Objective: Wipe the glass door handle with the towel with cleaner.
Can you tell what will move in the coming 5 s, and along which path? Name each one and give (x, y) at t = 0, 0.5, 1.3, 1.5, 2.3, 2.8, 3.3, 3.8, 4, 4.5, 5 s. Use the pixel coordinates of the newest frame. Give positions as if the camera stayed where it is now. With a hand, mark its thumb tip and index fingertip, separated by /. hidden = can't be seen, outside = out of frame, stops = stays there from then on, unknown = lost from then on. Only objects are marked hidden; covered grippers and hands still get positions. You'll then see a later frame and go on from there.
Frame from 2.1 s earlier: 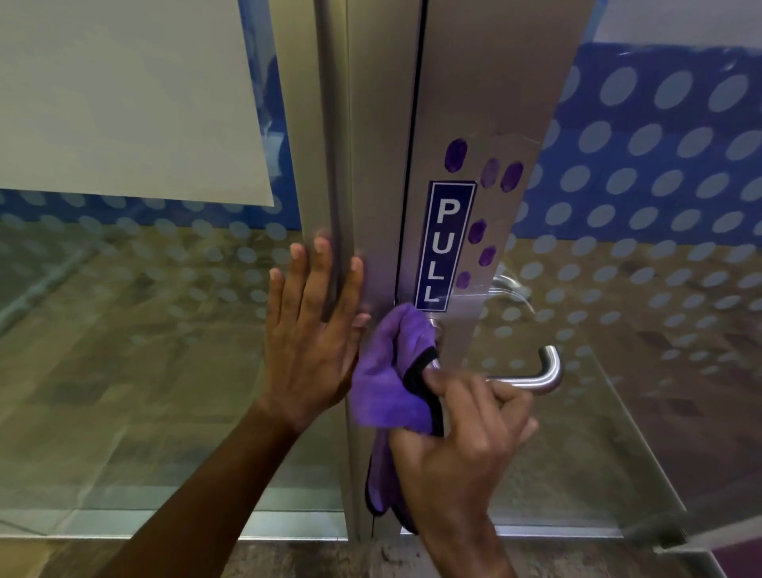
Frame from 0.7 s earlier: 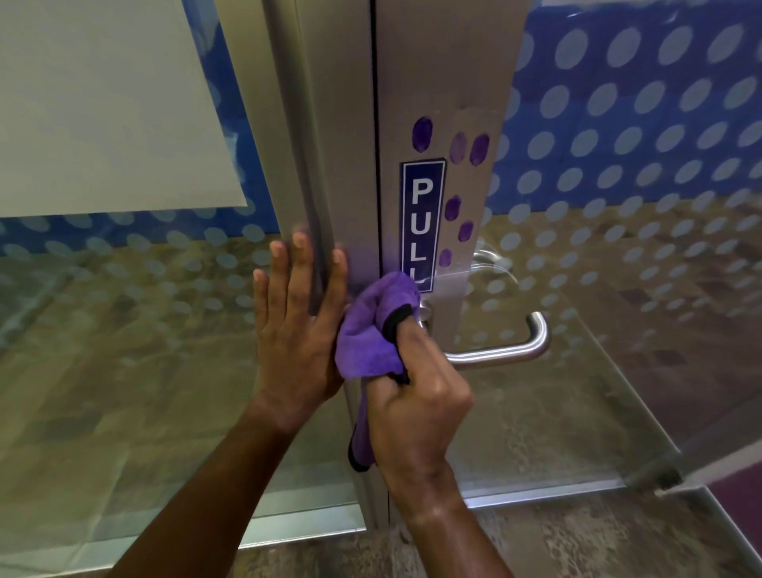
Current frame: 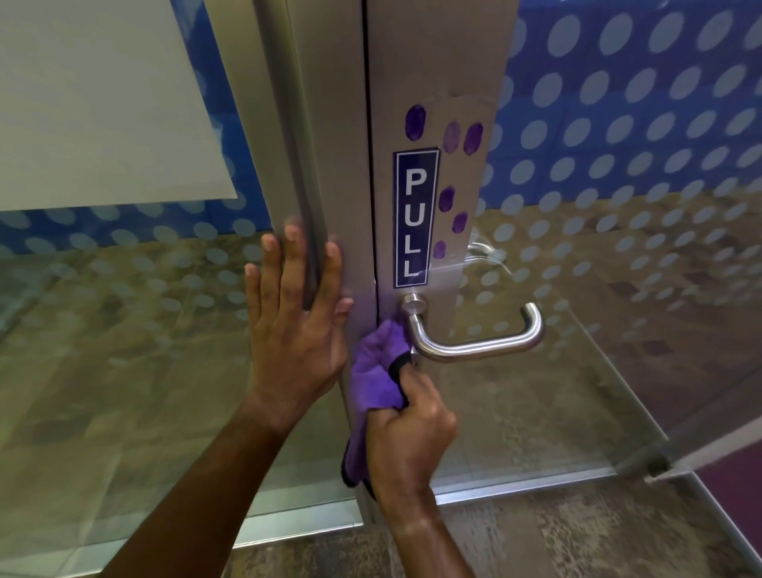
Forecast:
purple towel with black trim: (376, 379) (383, 381) (362, 360) (375, 388) (377, 422) (379, 400) (382, 389) (390, 423) (405, 399) (513, 424) (473, 327)
right hand: (379, 369)/(387, 348) (386, 374)/(389, 356) (380, 351)/(381, 326) (381, 372)/(384, 361) (389, 404)/(388, 395) (382, 384)/(385, 378) (396, 373)/(395, 375) (398, 362)/(411, 340) (416, 366)/(428, 345) (496, 399)/(515, 352) (485, 329)/(457, 287)

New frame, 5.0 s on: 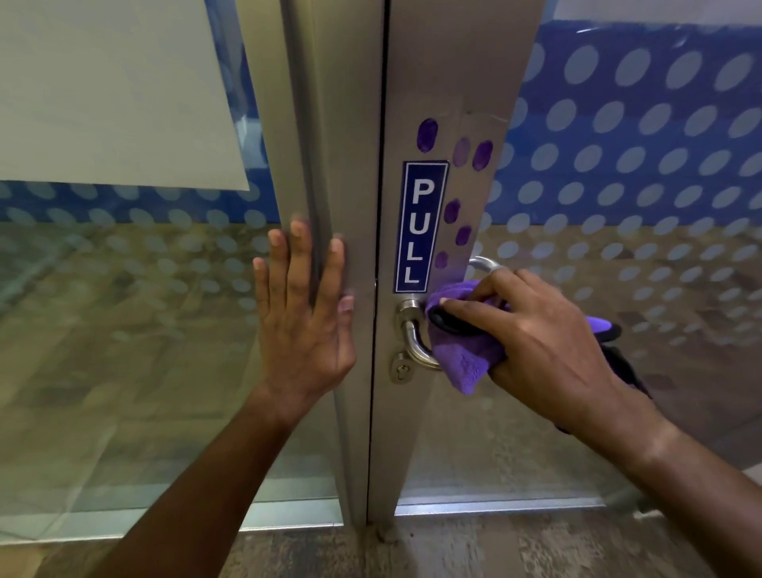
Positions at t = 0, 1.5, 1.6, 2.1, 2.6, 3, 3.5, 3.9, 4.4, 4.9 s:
purple towel with black trim: (467, 340) (446, 346) (447, 346) (545, 279) (462, 189) (460, 246) (445, 232) (526, 205) (533, 204) (538, 209)
left hand: (345, 287)/(327, 233) (356, 286)/(332, 233) (355, 287)/(329, 233) (356, 252)/(316, 181) (353, 246)/(323, 174) stops
right hand: (479, 343)/(456, 298) (450, 353)/(438, 309) (447, 359)/(434, 313) (548, 254)/(567, 191) (474, 156)/(492, 103) (462, 229)/(454, 197) (435, 216)/(421, 179) (422, 237)/(406, 216) (418, 217)/(403, 196) (425, 232)/(412, 210)

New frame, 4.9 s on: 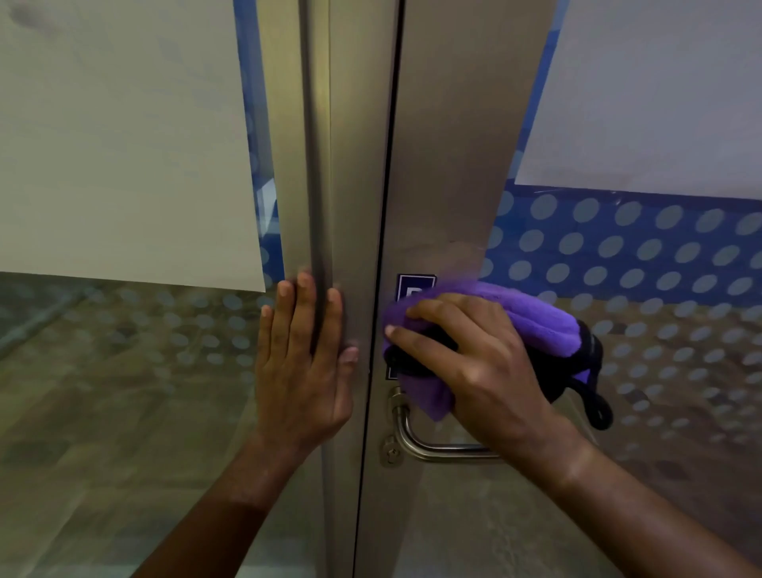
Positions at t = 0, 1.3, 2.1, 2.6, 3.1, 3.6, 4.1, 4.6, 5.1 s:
purple towel with black trim: (512, 322) (632, 345) (440, 359) (422, 368) (434, 363) (444, 328) (435, 325) (478, 323) (482, 333)
right hand: (415, 334)/(404, 313) (679, 230)/(714, 203) (475, 370)/(454, 324) (442, 348)/(426, 325) (440, 348)/(433, 323) (437, 325)/(433, 291) (430, 320)/(426, 283) (425, 345)/(414, 313) (424, 365)/(411, 327)

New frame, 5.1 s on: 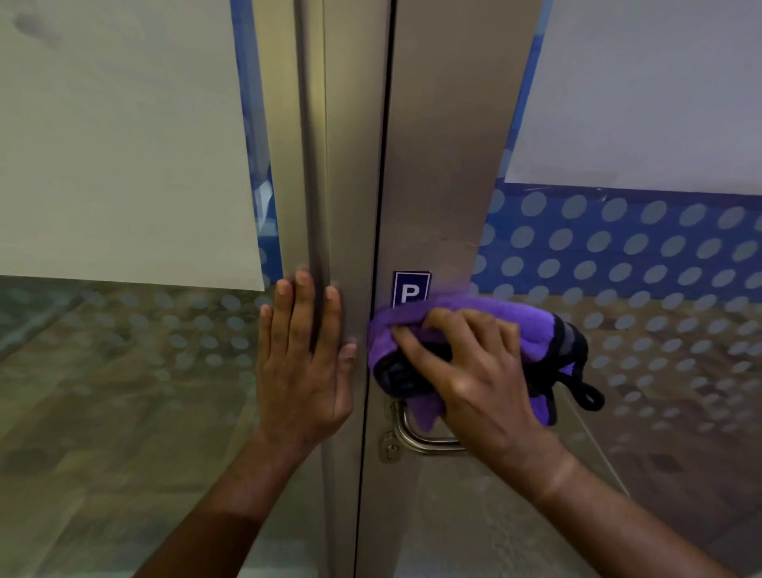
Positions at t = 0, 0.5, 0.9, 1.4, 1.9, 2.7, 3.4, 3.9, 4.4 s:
purple towel with black trim: (476, 328) (473, 326) (434, 329) (423, 331) (561, 363) (440, 363) (420, 416) (505, 389) (480, 531)
right hand: (420, 360)/(407, 323) (438, 350)/(434, 312) (440, 310)/(445, 280) (423, 316)/(421, 288) (549, 370)/(583, 318) (418, 375)/(408, 341) (425, 420)/(408, 377) (482, 397)/(504, 351) (471, 498)/(507, 469)

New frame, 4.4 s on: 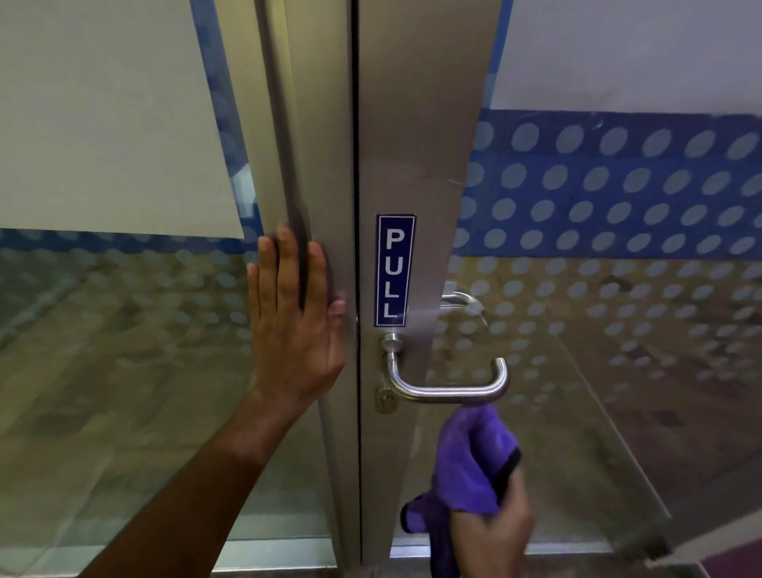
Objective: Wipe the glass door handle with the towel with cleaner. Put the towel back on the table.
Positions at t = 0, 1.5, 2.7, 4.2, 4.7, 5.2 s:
purple towel with black trim: (469, 471) (441, 468) (231, 523) hidden hidden hidden
left hand: (334, 292)/(309, 237) (336, 319)/(313, 263) (184, 470)/(164, 449) unknown
right hand: (460, 440)/(498, 415) (448, 469)/(440, 437) (232, 569)/(225, 480) unknown

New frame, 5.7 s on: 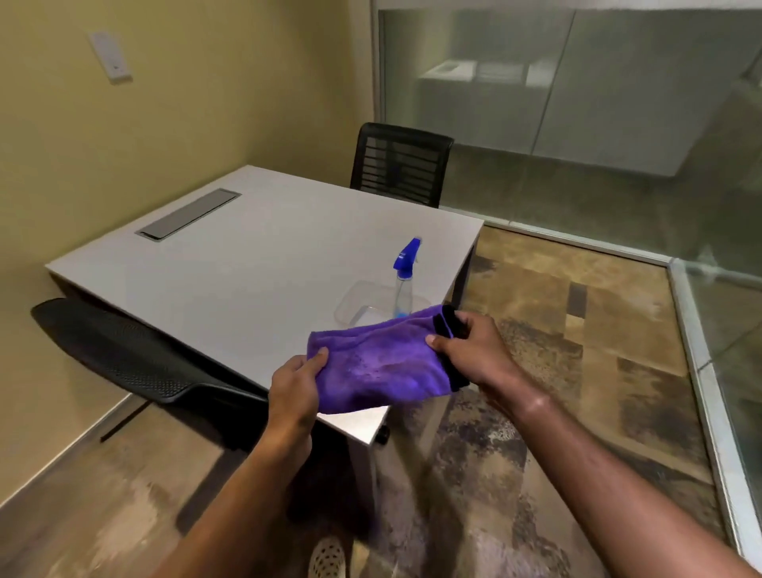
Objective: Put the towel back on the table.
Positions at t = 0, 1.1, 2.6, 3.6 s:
purple towel with black trim: (383, 361) (348, 294) (360, 302) (357, 293)
left hand: (324, 351)/(327, 369) (329, 309)/(328, 307) (359, 311)/(357, 312) (364, 319)/(364, 324)
right hand: (427, 335)/(429, 325) (367, 263)/(365, 261) (365, 286)/(368, 276) (355, 294)/(364, 272)

